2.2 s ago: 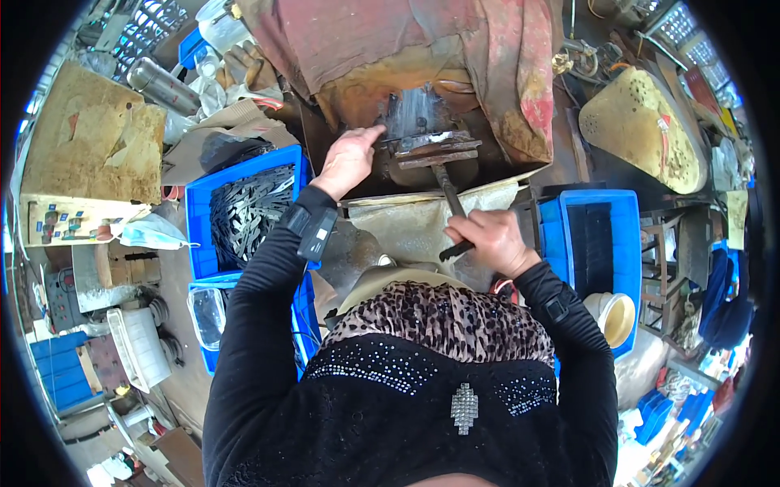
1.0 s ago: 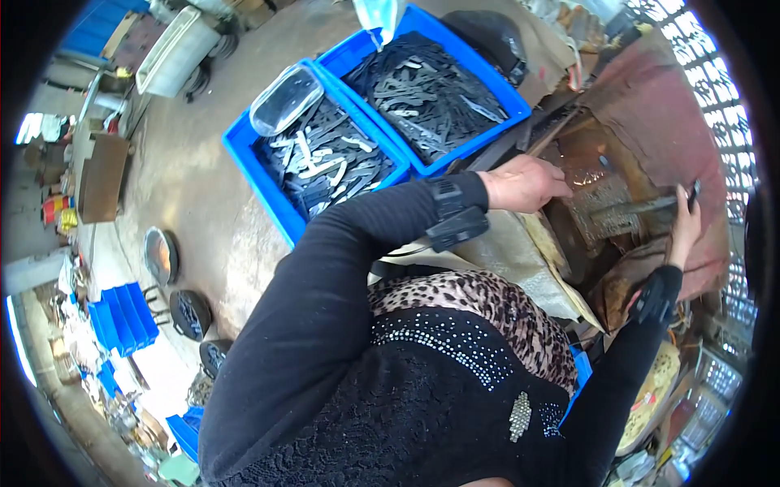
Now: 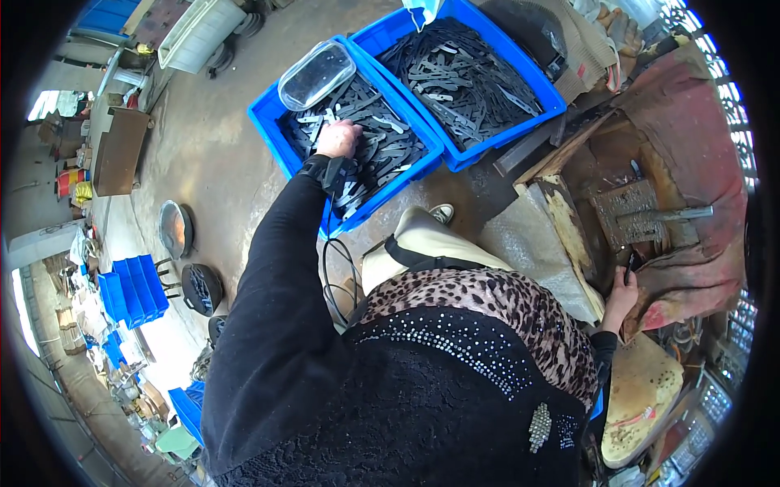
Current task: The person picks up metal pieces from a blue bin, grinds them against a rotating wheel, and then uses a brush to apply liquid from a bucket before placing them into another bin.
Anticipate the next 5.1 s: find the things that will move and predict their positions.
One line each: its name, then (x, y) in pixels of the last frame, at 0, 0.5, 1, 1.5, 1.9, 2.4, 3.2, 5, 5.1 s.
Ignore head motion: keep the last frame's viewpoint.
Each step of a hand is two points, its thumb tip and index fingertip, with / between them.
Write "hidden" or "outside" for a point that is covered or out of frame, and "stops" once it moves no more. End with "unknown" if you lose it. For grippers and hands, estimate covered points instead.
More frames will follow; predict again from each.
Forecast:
bunch of dark flat metal blades: (629, 268) (628, 265) (628, 263) (628, 264) (620, 267) (612, 265) (612, 255) stops
dark flat metal blade: hidden hidden hidden (373, 100) (547, 100) (606, 189) (592, 185) hidden (592, 185)
left hand: (353, 142)/(358, 137) (350, 146)/(355, 137) (345, 137)/(345, 128) (367, 91)/(372, 92) (529, 110)/(537, 110) (571, 191)/(606, 193) (567, 185)/(579, 189) unknown
right hand: (619, 268)/(619, 270) (619, 266)/(618, 269) (618, 264)/(617, 268) (619, 264)/(619, 267) (617, 261)/(617, 266) (607, 265)/(605, 273) (607, 259)/(603, 268) stops

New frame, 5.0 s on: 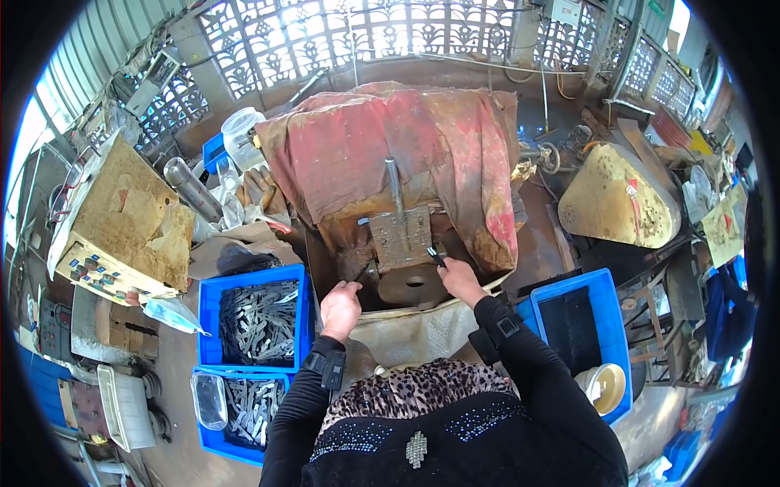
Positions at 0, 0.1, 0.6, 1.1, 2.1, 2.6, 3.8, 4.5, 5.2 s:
bunch of dark flat metal blades: (438, 258) (437, 257) (435, 257) (431, 259) (429, 261) (428, 261) (434, 238) (380, 159) (380, 158)
right hand: (438, 268)/(444, 268) (438, 267)/(444, 268) (437, 269)/(443, 269) (434, 270)/(439, 270) (434, 272)/(437, 271) (432, 271)/(435, 271) (434, 248)/(439, 251) (380, 165)/(396, 163) (381, 163)/(395, 163)

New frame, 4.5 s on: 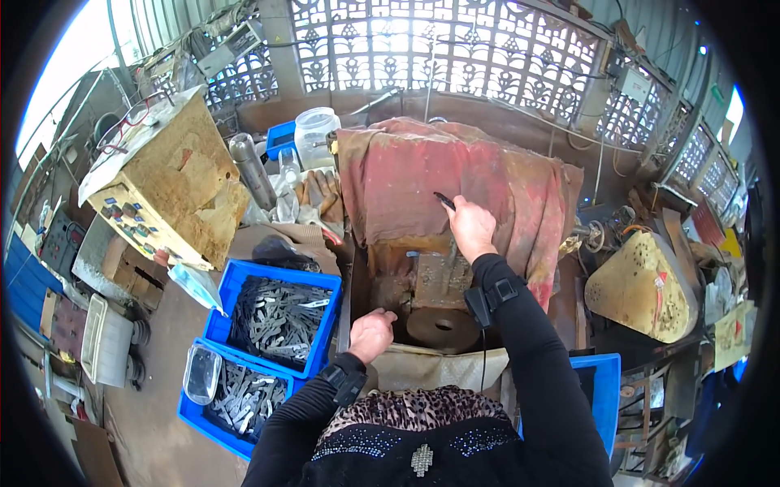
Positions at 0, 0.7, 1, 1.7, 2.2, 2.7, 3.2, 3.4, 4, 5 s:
hinged metal clamp plate with lever handle: (447, 268) (445, 273) (446, 273) (447, 314) (449, 330) (447, 329) (447, 329) (449, 328) (448, 323) (452, 269)
bunch of dark flat metal blades: (446, 202) (447, 201) (448, 200) (448, 369) (455, 385) (476, 318) (464, 352) (454, 387) (446, 382) (469, 194)
dark flat metal blade: (397, 309) hidden hidden (414, 272) (423, 283) (434, 297) (425, 289) (439, 301) (441, 303) hidden
shiny flat metal blade: hidden hidden hidden (441, 295) (437, 305) (484, 313) hidden hidden hidden hidden
left hand: (387, 324)/(393, 320) (388, 327)/(394, 324) (389, 326)/(395, 323) (399, 292)/(408, 283) (405, 307)/(402, 308) (430, 318)/(427, 319) (397, 303)/(415, 286) (410, 302)/(429, 297) (397, 305)/(412, 299) (392, 320)/(394, 316)
right hand: (445, 208)/(460, 210) (446, 206)/(459, 209) (448, 205)/(460, 208) (447, 367)/(454, 361) (445, 390)/(448, 379) (468, 322)/(465, 317) (461, 361)/(465, 355) (440, 398)/(447, 381) (446, 386)/(452, 376) (454, 206)/(463, 207)

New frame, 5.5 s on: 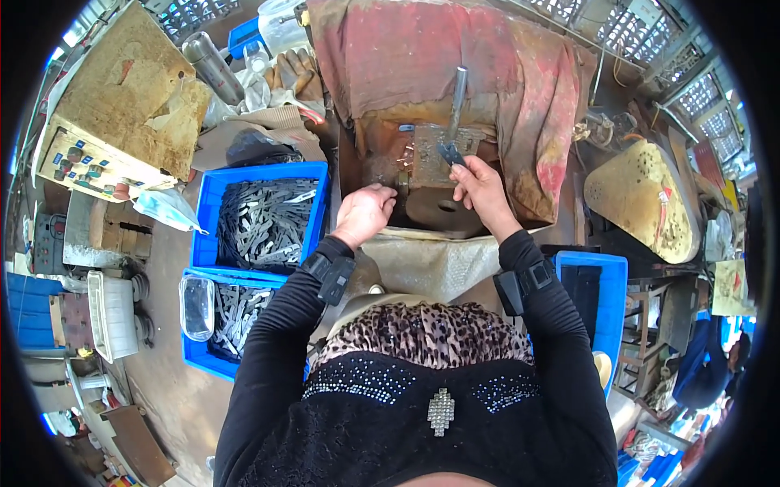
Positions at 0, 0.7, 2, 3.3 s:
bunch of dark flat metal blades: (453, 156) (439, 208) (447, 166) (491, 179)
left hand: (393, 202)/(392, 196) (414, 203)/(416, 210) (237, 306)/(239, 304) (258, 319)/(256, 316)
right hand: (456, 167)/(453, 169) (443, 200)/(437, 204) (436, 181)/(435, 179) (485, 193)/(486, 193)

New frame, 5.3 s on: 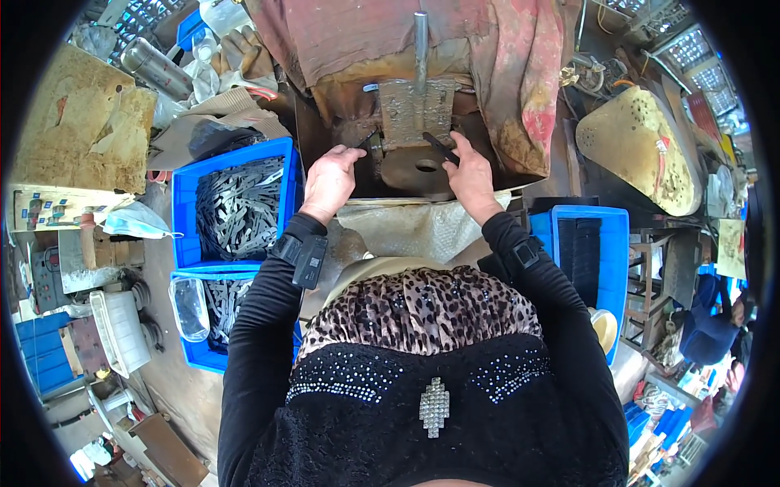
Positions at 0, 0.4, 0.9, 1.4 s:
bunch of dark flat metal blades: (441, 147) (474, 100) (420, 10) (416, 9)
right hand: (445, 164)/(453, 135) (454, 113)/(463, 116) (405, 17)/(424, 12) (406, 16)/(423, 16)

